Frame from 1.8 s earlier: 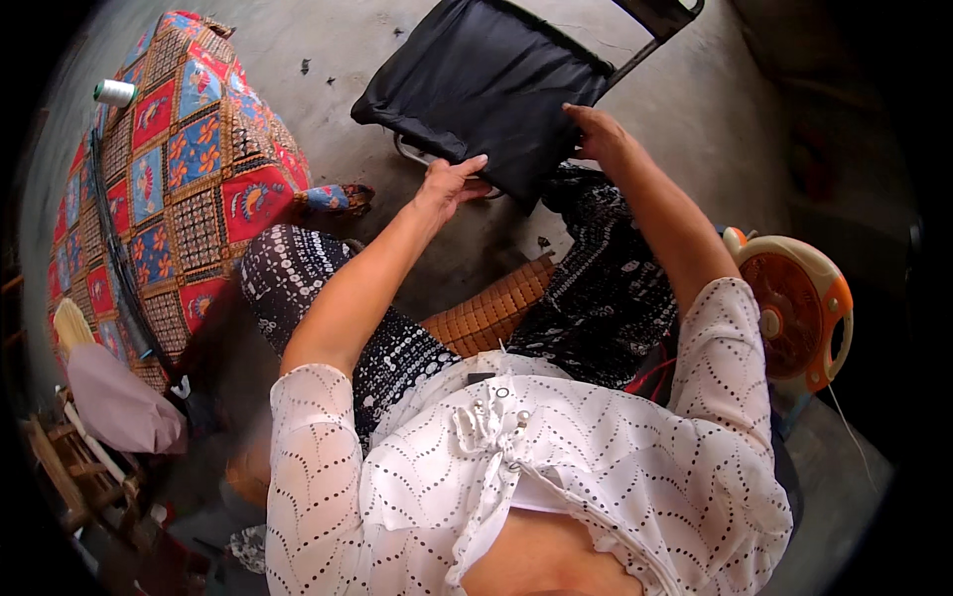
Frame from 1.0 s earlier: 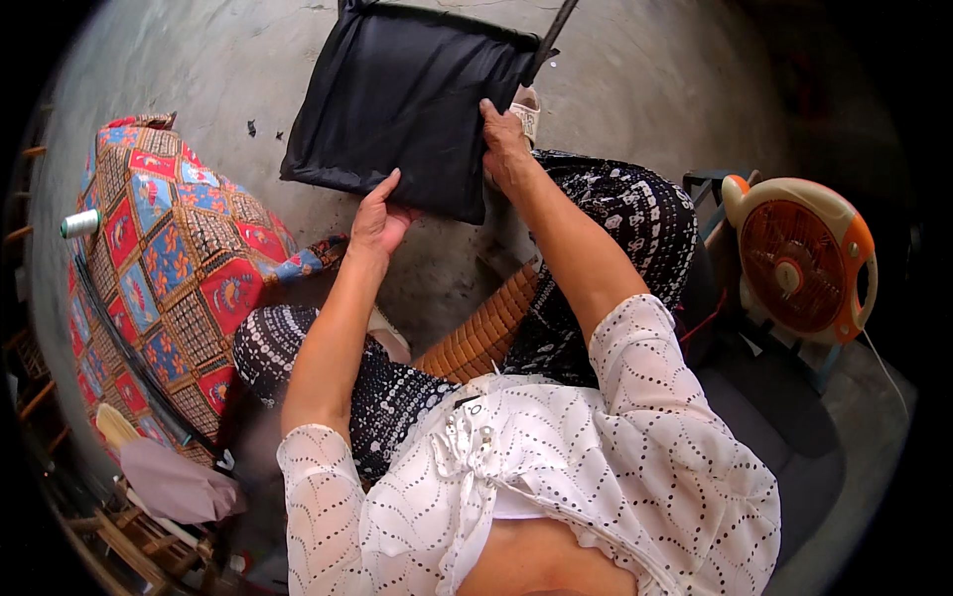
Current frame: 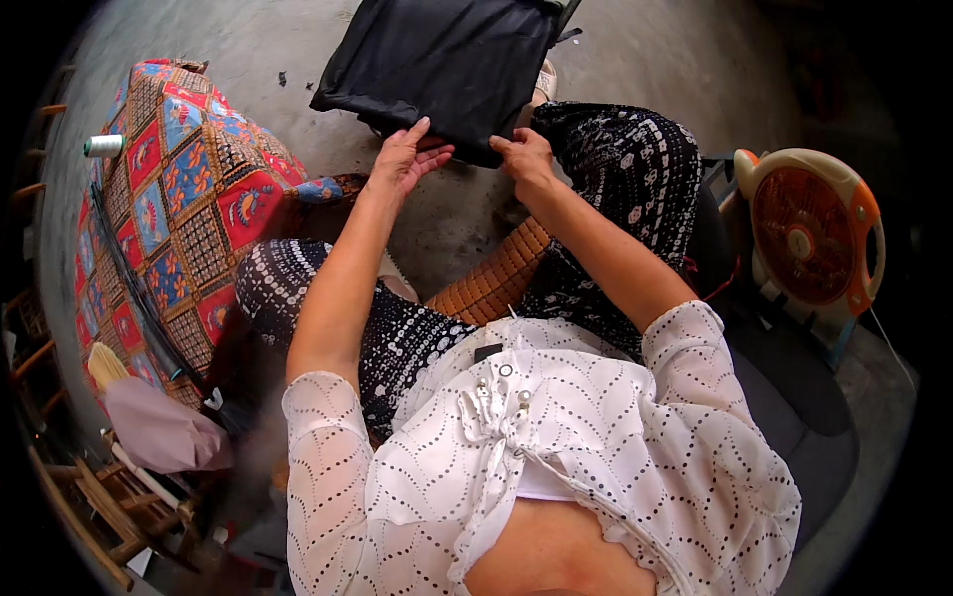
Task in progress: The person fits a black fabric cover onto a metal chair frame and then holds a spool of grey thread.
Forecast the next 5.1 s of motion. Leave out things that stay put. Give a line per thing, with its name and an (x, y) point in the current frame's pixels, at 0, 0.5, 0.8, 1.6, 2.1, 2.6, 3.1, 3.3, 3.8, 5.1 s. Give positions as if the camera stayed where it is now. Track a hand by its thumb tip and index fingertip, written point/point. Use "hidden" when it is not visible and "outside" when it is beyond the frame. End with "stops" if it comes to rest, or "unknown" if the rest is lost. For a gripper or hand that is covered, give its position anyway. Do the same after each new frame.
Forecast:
black fabric seat cover: (444, 67) (444, 71) (445, 72) (444, 75) (435, 80) (430, 80) (428, 79) (429, 79) (424, 77) (426, 56)
left hand: (428, 119)/(434, 128) (433, 120)/(440, 127) (434, 119)/(440, 130) (480, 157)/(484, 165) (445, 157)/(439, 154) (421, 173)/(406, 164) (434, 164)/(429, 167) (425, 166)/(420, 164) (420, 167)/(415, 163) (419, 156)/(412, 152)
right hand: (491, 139)/(507, 139) (499, 149)/(507, 150) (498, 142)/(504, 140) (493, 141)/(497, 141) (467, 148)/(476, 147) (460, 148)/(466, 141) (454, 150)/(462, 150) (449, 146)/(455, 148) (438, 148)/(441, 148) (437, 142)/(445, 151)

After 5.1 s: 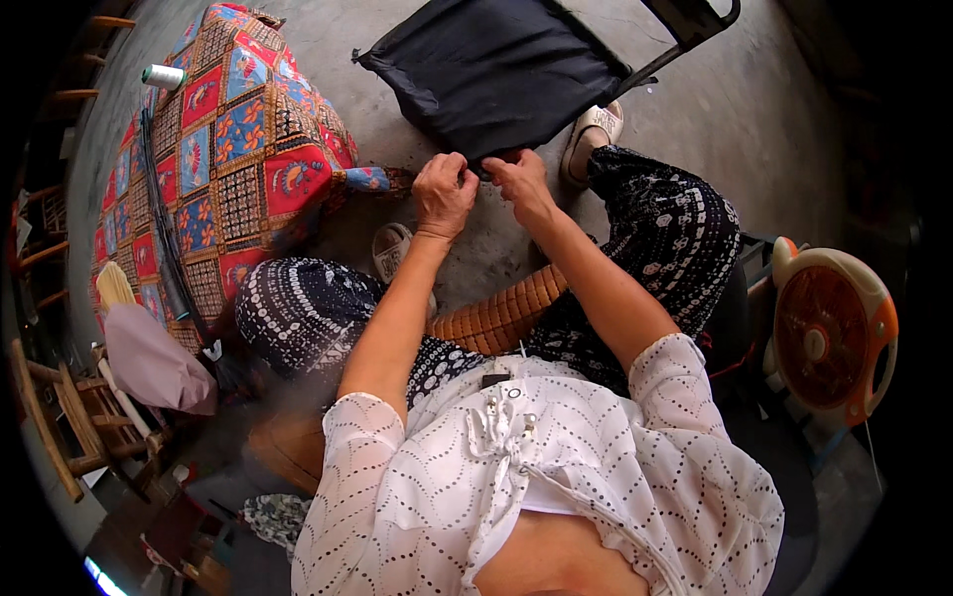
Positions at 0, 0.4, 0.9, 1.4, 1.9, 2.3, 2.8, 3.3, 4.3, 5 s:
black fabric seat cover: (494, 74) (493, 72) (493, 77) (496, 83) (505, 82) (485, 78) (476, 76) (484, 59) (480, 61) (486, 51)
black metal chair frame: (643, 73) (644, 77) (645, 75) (647, 80) (652, 81) (627, 65) (517, 149) (353, 0) (487, 144) outside
left hand: (466, 169)/(461, 165) (468, 173)/(467, 164) (486, 182)/(475, 177) (493, 167)/(492, 169) (498, 161)/(495, 166) (483, 151)/(478, 153) (469, 138)/(467, 142) (425, 110)/(414, 124) (421, 121)/(423, 113) (472, 124)/(456, 110)
right hand: (486, 160)/(491, 170) (480, 155)/(489, 171) (493, 163)/(496, 172) (513, 161)/(518, 169) (509, 153)/(502, 164) (489, 154)/(486, 164) (583, 85)/(573, 88) (601, 90)/(587, 86) (535, 81)/(546, 80) (439, 101)/(465, 76)

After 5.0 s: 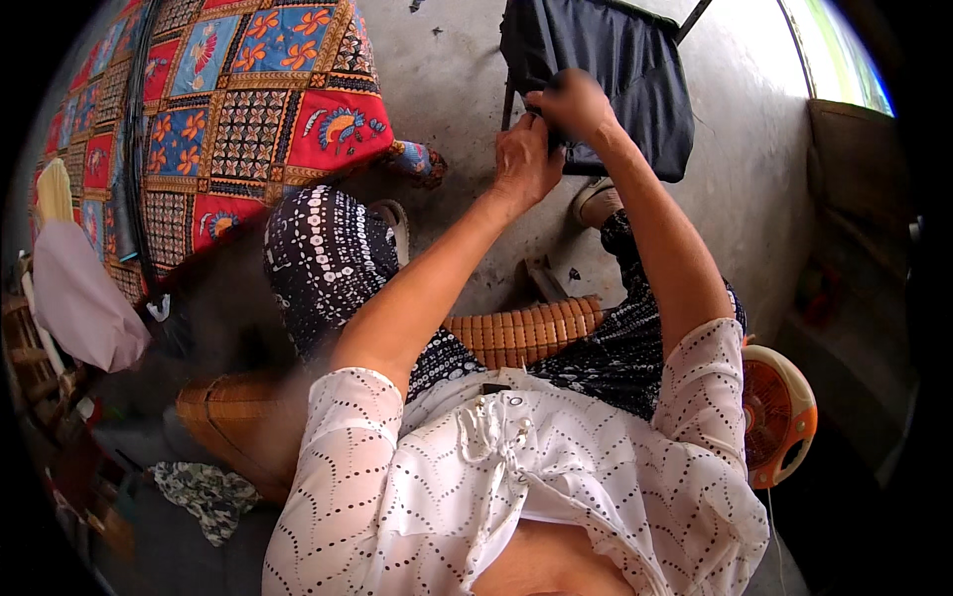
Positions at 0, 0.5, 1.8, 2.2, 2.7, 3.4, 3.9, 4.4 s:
black fabric seat cover: (603, 82) (607, 86) (585, 90) (590, 104) (592, 103) (570, 103) (548, 89) (576, 112)
black metal chair frame: (688, 25) (679, 25) outside hidden hidden hidden hidden (714, 109)
left hand: (557, 144)/(546, 123) (549, 161)/(532, 143) (551, 160)/(524, 159) (554, 160)/(527, 165) (562, 165)/(531, 175) (535, 157)/(508, 171) (460, 109)/(432, 115) (479, 114)/(453, 118)
right hand: (530, 103)/(558, 89) (546, 86)/(568, 80) (670, 151)/(671, 152) (677, 157)/(672, 154) (681, 157)/(684, 159) (669, 152)/(669, 153) (633, 154)/(630, 155) (618, 217)/(616, 215)

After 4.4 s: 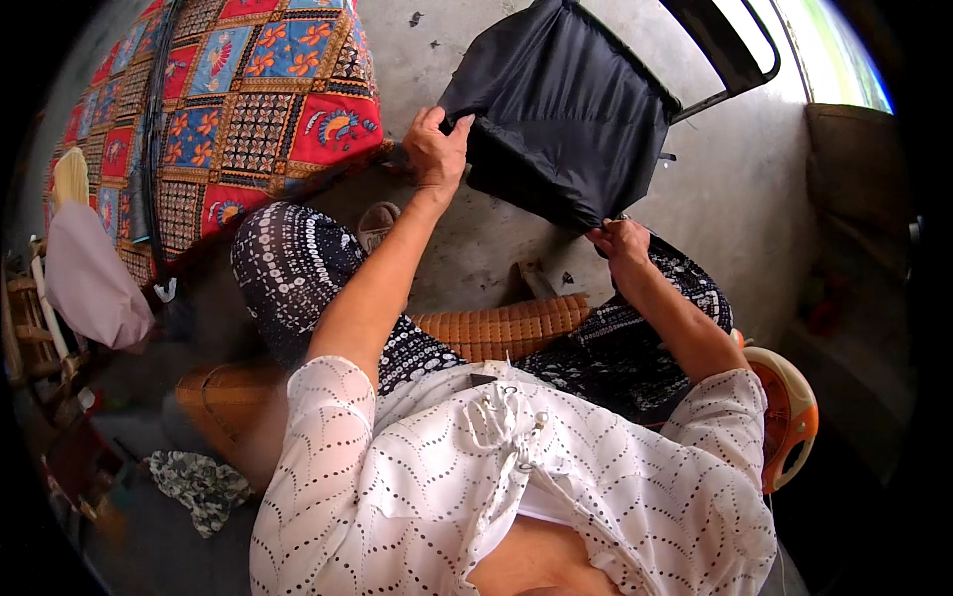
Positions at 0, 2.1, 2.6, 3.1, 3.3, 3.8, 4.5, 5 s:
black metal chair frame: (697, 107) (643, 37) (655, 46) (655, 48) (659, 46) (661, 49) (672, 0) (699, 30)
left hand: (469, 118)/(445, 122) (473, 154)/(460, 139) (480, 170)/(470, 157) (485, 145)/(466, 127) (486, 135)/(479, 132) (477, 126)/(474, 122) (481, 123)/(473, 122) (488, 112)/(479, 112)
right hand: (608, 220)/(607, 219) (494, 107)/(504, 103) (500, 110)/(512, 108) (501, 116)/(507, 114) (492, 109)/(498, 106) (507, 109)/(505, 102) (508, 53)/(541, 46) (538, 49)/(547, 49)

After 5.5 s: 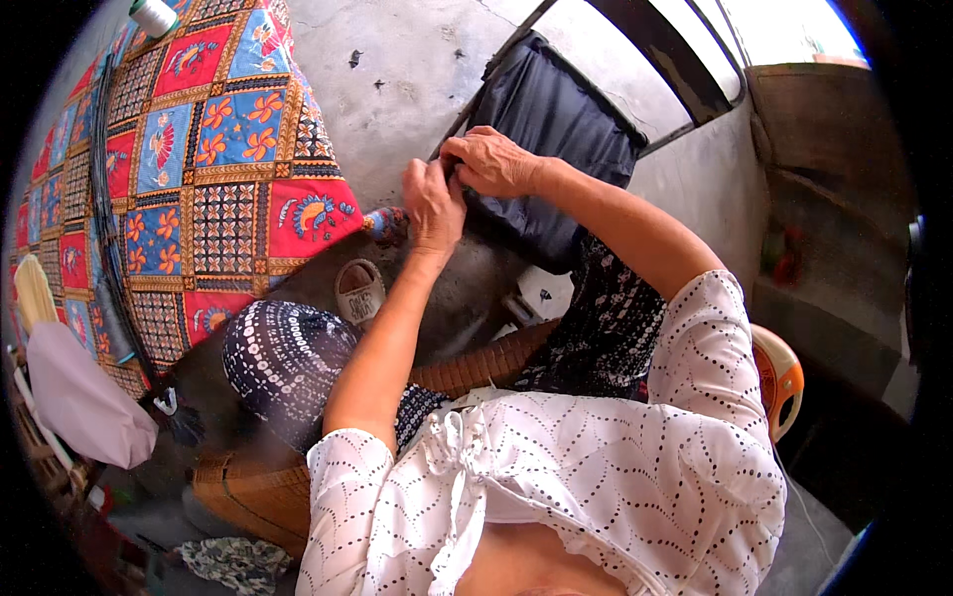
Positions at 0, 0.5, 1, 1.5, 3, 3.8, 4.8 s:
black fabric seat cover: (558, 142) (554, 149) (551, 144) (558, 148) (556, 160) (545, 172) (536, 157)
black metal chair frame: (664, 140) (663, 153) (667, 148) (671, 155) (671, 132) (670, 140) (634, 92)
left hand: (459, 172)/(445, 167) (442, 200)/(428, 183) (437, 194)/(425, 185) (448, 201)/(441, 186) (425, 188)/(425, 184) (453, 173)/(454, 178) (447, 229)/(450, 223)
right hand: (460, 172)/(453, 160) (466, 186)/(455, 172) (461, 180)/(461, 170) (466, 180)/(463, 172) (455, 167)/(457, 160) (512, 117)/(520, 111) (521, 249)/(524, 206)

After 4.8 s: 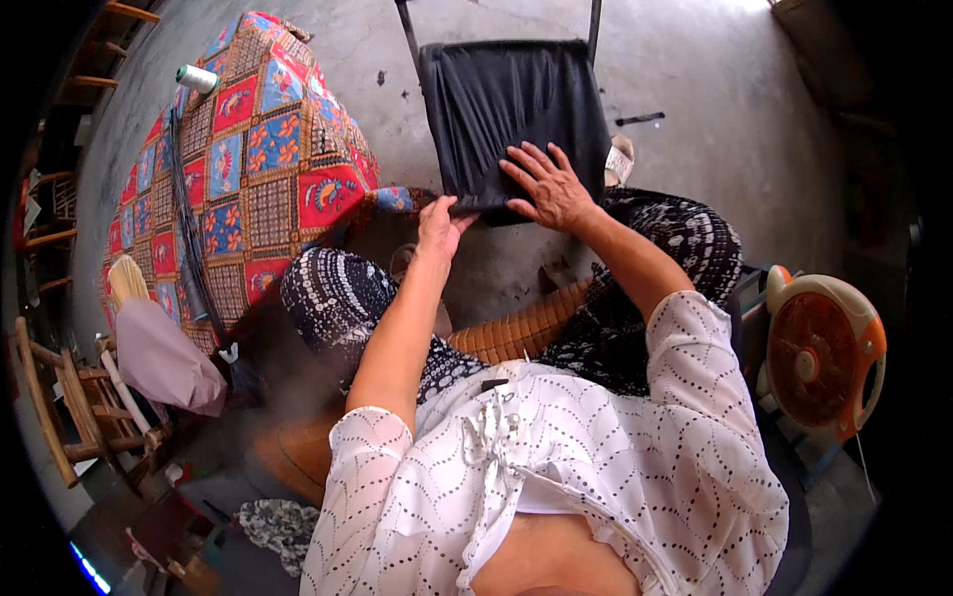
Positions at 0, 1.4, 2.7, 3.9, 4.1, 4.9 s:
black metal chair frame: (593, 37) (577, 31) (566, 40) (582, 43) stops
left hand: (453, 202)/(458, 197) (457, 207)/(455, 203) (475, 200)/(478, 200) (456, 196)/(458, 194) (454, 195)/(459, 192) (445, 196)/(453, 190)
right hand: (513, 205)/(508, 166) (517, 197)/(509, 164) (511, 185)/(511, 154) (593, 159)/(603, 155) (588, 170)/(590, 185) (583, 131)/(578, 138)

